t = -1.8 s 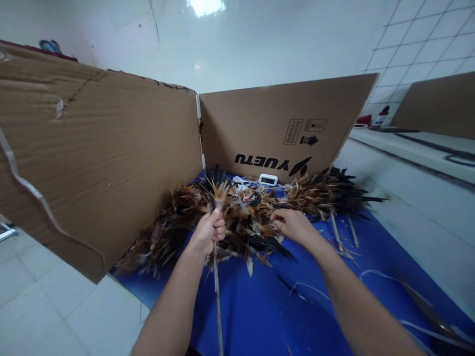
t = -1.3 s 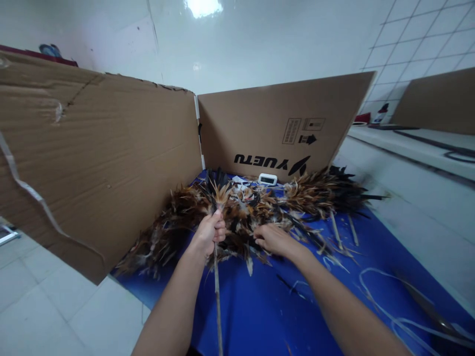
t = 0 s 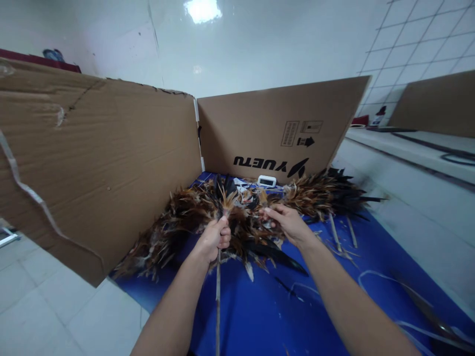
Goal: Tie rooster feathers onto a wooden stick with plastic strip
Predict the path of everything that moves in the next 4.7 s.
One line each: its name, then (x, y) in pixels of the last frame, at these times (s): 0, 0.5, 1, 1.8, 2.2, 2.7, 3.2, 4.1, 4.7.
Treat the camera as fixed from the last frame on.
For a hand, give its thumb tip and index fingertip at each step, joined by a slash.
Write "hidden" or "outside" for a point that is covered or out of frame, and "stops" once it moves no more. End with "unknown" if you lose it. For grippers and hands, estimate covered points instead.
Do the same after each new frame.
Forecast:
wooden stick with feather bundle: (220, 239) (227, 245) (233, 250) (234, 249) (232, 250) (230, 248) (230, 245) (232, 246) (235, 250)
small brown feather tuft: (263, 204) (248, 204) (236, 215) (235, 217) hidden hidden hidden hidden hidden
left hand: (231, 215)/(225, 225) (240, 221)/(237, 231) (250, 229)/(243, 240) (241, 227)/(250, 241) (244, 225)/(246, 239) (243, 225)/(242, 232) (241, 223)/(239, 232) (243, 225)/(240, 233) (249, 230)/(247, 238)
right hand: (264, 210)/(265, 215) (246, 215)/(249, 220) (235, 225)/(244, 229) (237, 226)/(248, 228) (241, 230)/(246, 229) (242, 228)/(246, 223) (242, 219)/(244, 227) (246, 221)/(252, 226) (269, 199)/(269, 207)

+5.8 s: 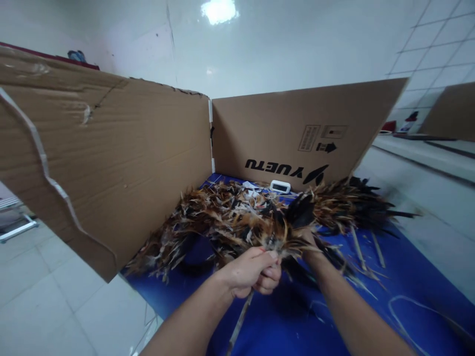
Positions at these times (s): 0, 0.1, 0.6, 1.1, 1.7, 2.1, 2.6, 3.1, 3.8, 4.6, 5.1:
wooden stick with feather bundle: (264, 269) (262, 269) (251, 257) (239, 249) (241, 245) (247, 251) (252, 259) (253, 264) (255, 264) stops
golden brown feather tuft: hidden hidden hidden hidden (279, 211) (278, 220) (280, 219) (264, 226) (260, 227) (259, 225) (257, 221)
left hand: (282, 254)/(273, 264) (279, 252)/(272, 263) (267, 244)/(263, 254) (250, 228)/(250, 236) (249, 224)/(249, 231) (257, 231)/(257, 239) (269, 239)/(261, 249) (274, 244)/(268, 253) (274, 244)/(268, 253) (264, 235)/(269, 252) (269, 238)/(261, 248)

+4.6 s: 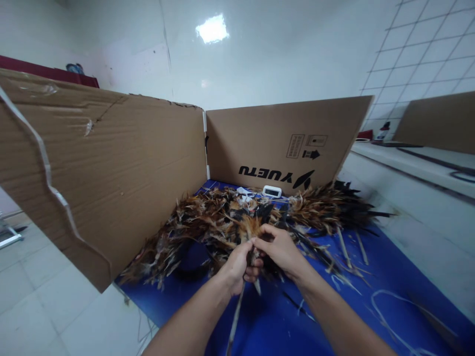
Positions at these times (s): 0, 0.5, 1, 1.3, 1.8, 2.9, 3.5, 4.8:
wooden stick with feather bundle: (248, 264) (247, 262) (269, 276) (283, 286) (293, 296) (281, 280) (272, 279) (210, 235)
left hand: (255, 237)/(261, 254) (259, 239)/(253, 250) (288, 263)/(286, 275) (300, 271)/(296, 281) (305, 265)/(307, 287) (286, 265)/(296, 280) (282, 261)/(278, 273) (226, 215)/(223, 225)
right hand: (254, 239)/(258, 241) (260, 232)/(259, 232) (271, 257)/(260, 256) (283, 247)/(269, 252) (298, 251)/(275, 254) (280, 249)/(263, 249) (278, 253)/(266, 252) (258, 225)/(255, 231)

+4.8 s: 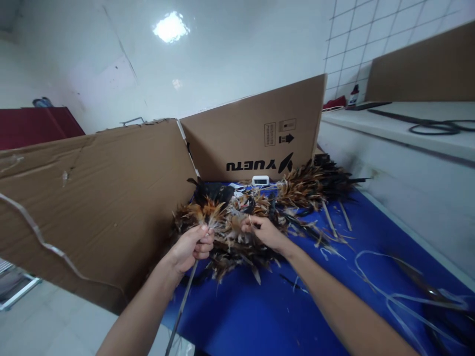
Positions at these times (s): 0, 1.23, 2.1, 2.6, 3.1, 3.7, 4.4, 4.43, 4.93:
wooden stick with feather bundle: (200, 247) (151, 259) (141, 259) (193, 248) (212, 244) (197, 240) (200, 246) (200, 246) (190, 244)
left hand: (210, 226)/(210, 235) (158, 240)/(156, 247) (151, 243)/(145, 249) (203, 233)/(197, 242) (220, 224)/(216, 233) (197, 223)/(195, 228) (208, 230)/(201, 240) (207, 230)/(200, 240) (198, 230)/(190, 239)
right hand: (242, 226)/(243, 230) (330, 179)/(333, 187) unknown

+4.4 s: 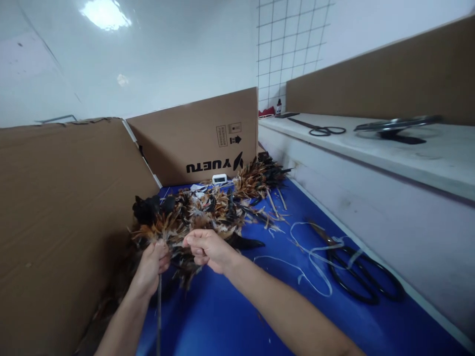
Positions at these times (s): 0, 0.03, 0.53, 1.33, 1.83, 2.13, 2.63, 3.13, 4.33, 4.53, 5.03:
wooden stick with feather bundle: (160, 259) (161, 259) (147, 261) (212, 256) (224, 254) (229, 256) (240, 256) (254, 257) (247, 263) (240, 260) (241, 281)
translucent plastic strip: (295, 266) (295, 266) (295, 266) (295, 266) (267, 260) (263, 269) (269, 245) (277, 246) (274, 253) (270, 259) (263, 266)
left hand: (168, 239)/(162, 252) (167, 239)/(161, 252) (156, 242)/(147, 255) (220, 234)/(214, 246) (230, 234)/(226, 247) (236, 235)/(231, 248) (246, 235)/(249, 248) (264, 235)/(273, 252) (267, 250)/(258, 260) (256, 252)/(253, 257) (247, 281)/(253, 276)
right hand: (185, 240)/(187, 247) (185, 242)/(187, 249) (183, 220)/(184, 213) (297, 254)/(296, 254) (280, 269)/(283, 274) (274, 265)/(270, 268) (281, 245)/(275, 246) (286, 244)/(280, 246) (292, 241)/(285, 238) (289, 258)/(284, 264) (265, 254)/(269, 262)

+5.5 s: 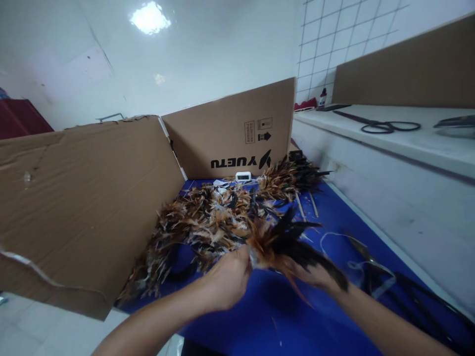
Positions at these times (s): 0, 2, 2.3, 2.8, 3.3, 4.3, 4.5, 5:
wooden stick with feather bundle: (239, 265) (210, 254) (210, 249) (219, 262) (225, 263) (237, 269) stops
translucent plastic strip: (255, 259) (274, 265) (238, 250) (228, 252) (233, 253) (243, 252) (240, 253) (238, 255)
left hand: (253, 267)/(259, 266) (216, 251)/(220, 249) (222, 239)/(222, 244) (228, 253)/(231, 250) (230, 253)/(231, 254) (244, 262)/(248, 252) (235, 253)/(240, 262) (232, 244)/(231, 250)
right hand: (266, 255)/(271, 259) (250, 239)/(255, 246) (253, 264)/(241, 242) (232, 254)/(229, 250) (239, 261)/(235, 263) (243, 246)/(253, 258) (243, 245)/(256, 257) (244, 247)/(261, 259)

